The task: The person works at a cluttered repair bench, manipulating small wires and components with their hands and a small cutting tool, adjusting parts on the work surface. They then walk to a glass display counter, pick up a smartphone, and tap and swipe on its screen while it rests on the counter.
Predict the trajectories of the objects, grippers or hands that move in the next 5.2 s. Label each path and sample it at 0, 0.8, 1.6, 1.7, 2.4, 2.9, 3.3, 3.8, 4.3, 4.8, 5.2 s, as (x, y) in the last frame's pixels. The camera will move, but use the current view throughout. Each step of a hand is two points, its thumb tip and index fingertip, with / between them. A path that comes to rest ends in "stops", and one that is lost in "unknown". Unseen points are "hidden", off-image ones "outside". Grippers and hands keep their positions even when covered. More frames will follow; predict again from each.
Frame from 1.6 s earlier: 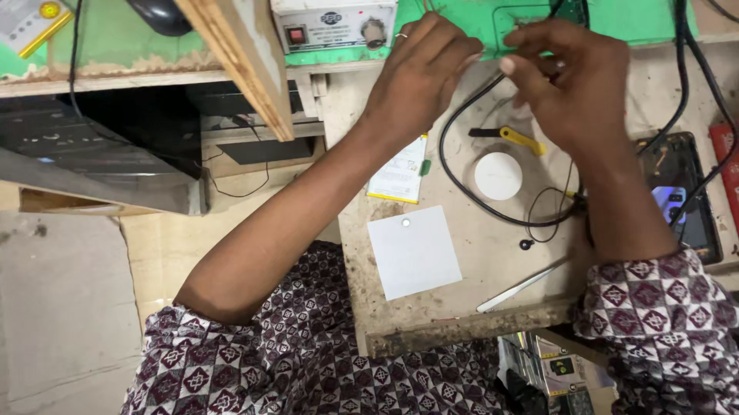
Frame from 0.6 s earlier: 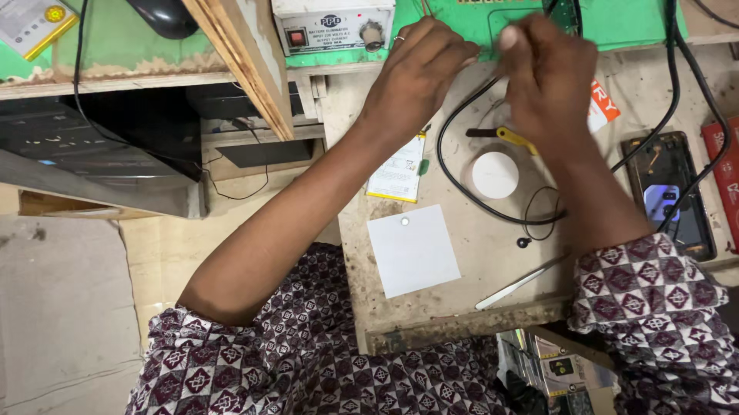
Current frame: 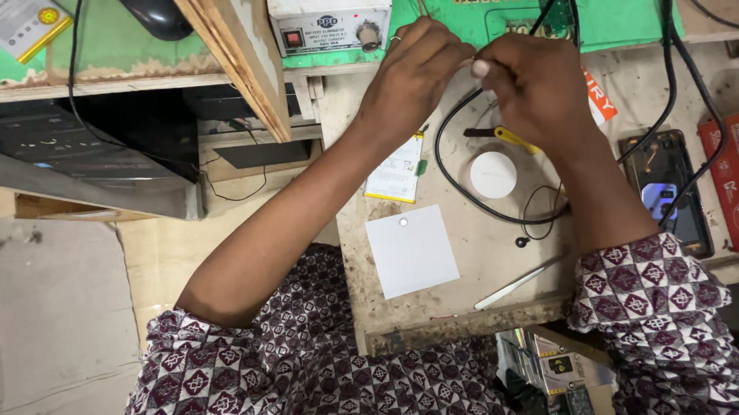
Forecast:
white phone battery with yellow edges: (396, 168) (396, 168) (396, 168) (396, 168) (396, 168) (396, 168) (396, 168) (396, 168) (396, 168) (409, 176) (414, 185)
thin red and black power leads: (421, 9) (421, 9) (419, 7) (420, 7) (419, 6) outside (435, 37) (433, 29) (428, 10) outside (434, 2)
left hand: (466, 64)/(470, 49) (459, 68)/(470, 54) (464, 69)/(472, 55) (468, 66)/(470, 54) (463, 70)/(473, 56) (466, 68)/(471, 35) (394, 126)/(386, 111) (418, 154)/(391, 109) (424, 150)/(373, 115) (422, 162)/(382, 129) (422, 166)/(379, 135)
right hand: (483, 66)/(488, 73) (479, 61)/(490, 60) (491, 87)/(498, 62) (479, 68)/(489, 59) (491, 60)/(480, 85) (525, 24)/(518, 48) (460, 89)/(477, 81) (420, 87)/(457, 50) (464, 43)/(464, 39) (456, 33)/(451, 30) (458, 31)/(457, 38)

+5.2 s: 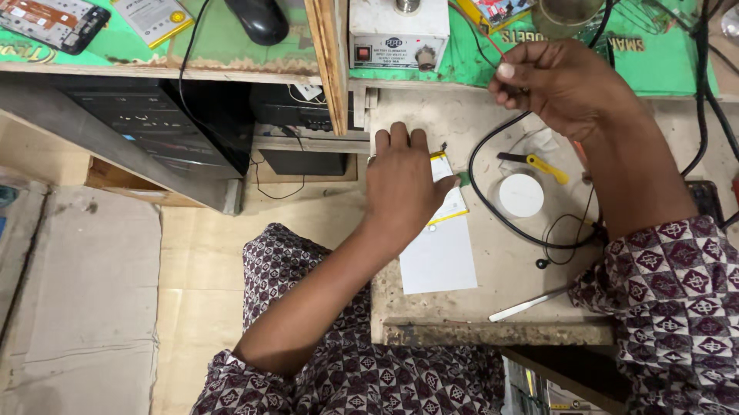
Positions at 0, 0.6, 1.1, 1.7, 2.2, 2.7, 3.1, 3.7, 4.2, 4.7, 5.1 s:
white phone battery with yellow edges: (447, 190) (442, 193) (452, 152) (446, 154) (442, 106) (442, 139) (449, 96) stops
thin red and black power leads: (485, 41) (473, 33) (486, 22) (487, 32) (491, 37) (495, 36) (499, 35) (498, 34) (485, 51) (502, 32) (495, 31)
left hand: (455, 184)/(419, 150) (448, 188)/(420, 155) (464, 124)/(473, 108) (458, 120)/(462, 108) (457, 119)/(459, 99) (463, 109)/(473, 102) (474, 101)/(477, 95) (474, 95)/(480, 90) (471, 99)/(478, 97) stops
right hand: (503, 69)/(502, 75) (499, 70)/(489, 45) (511, 52)/(506, 36) (496, 71)/(495, 57) (498, 70)/(497, 58) (502, 71)/(503, 55) (505, 67)/(506, 53) (505, 60)/(517, 58) (512, 73)/(519, 89) (513, 56)/(514, 44) (509, 55)/(504, 38)

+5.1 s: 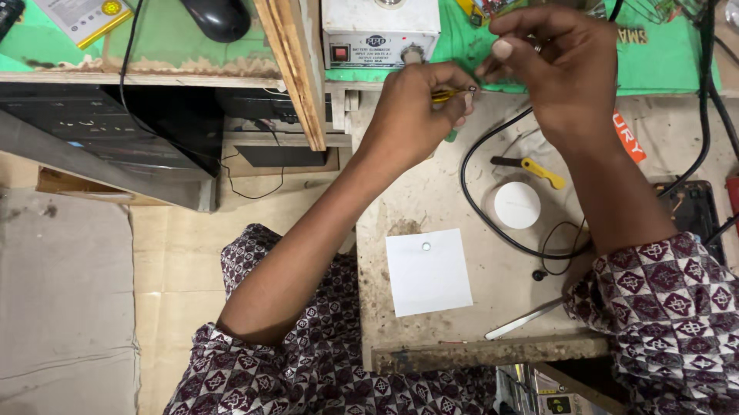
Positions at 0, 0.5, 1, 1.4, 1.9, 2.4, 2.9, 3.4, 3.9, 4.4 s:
thin red and black power leads: (486, 20) (479, 20) (478, 19) (477, 18) (481, 20) (482, 34) (481, 32) stops
right hand: (502, 47)/(497, 28) (488, 47)/(485, 36) (484, 47)/(481, 34) (482, 48)/(481, 35) (492, 39)/(488, 40) (507, 69)/(499, 56) (497, 68)/(495, 52) (487, 72)/(485, 50) stops

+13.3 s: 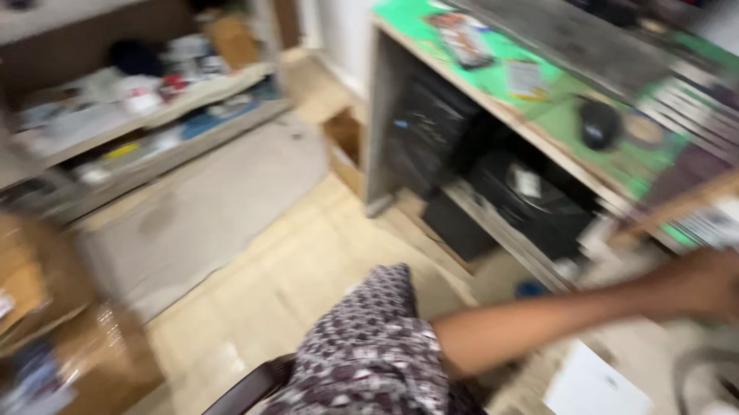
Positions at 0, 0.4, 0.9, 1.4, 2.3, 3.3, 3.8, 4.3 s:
white phone battery with yellow edges: hidden hidden hidden (656, 312) (654, 314) (650, 288) stops
left hand: outside outside (734, 298)/outside (730, 295)/(734, 305) (729, 294)/(732, 304) (716, 273)/(712, 284) stops
right hand: (711, 260)/(708, 242) outside outside outside outside unknown

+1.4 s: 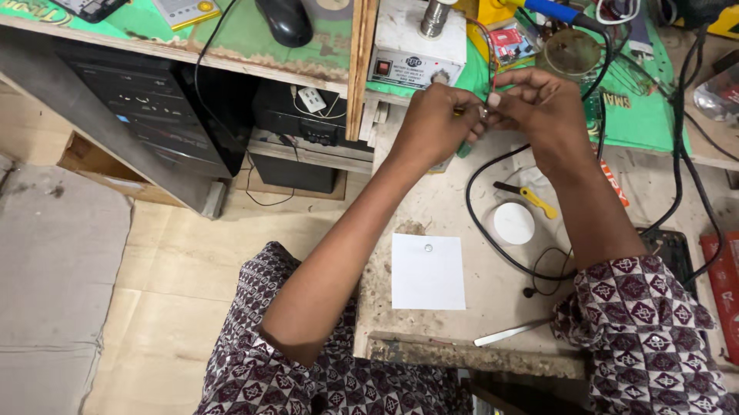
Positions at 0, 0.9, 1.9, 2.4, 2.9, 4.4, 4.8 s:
white phone battery with yellow edges: (445, 156) (443, 159) (426, 143) (424, 141) (426, 139) (413, 195) (426, 210)
thin red and black power leads: (491, 54) (490, 58) hidden hidden hidden (498, 86) (498, 86)
left hand: (476, 110)/(483, 115) (474, 110)/(480, 116) (456, 100)/(460, 111) (455, 96)/(459, 107) (458, 97)/(459, 107) (435, 162)/(444, 145) (441, 173)/(446, 141)

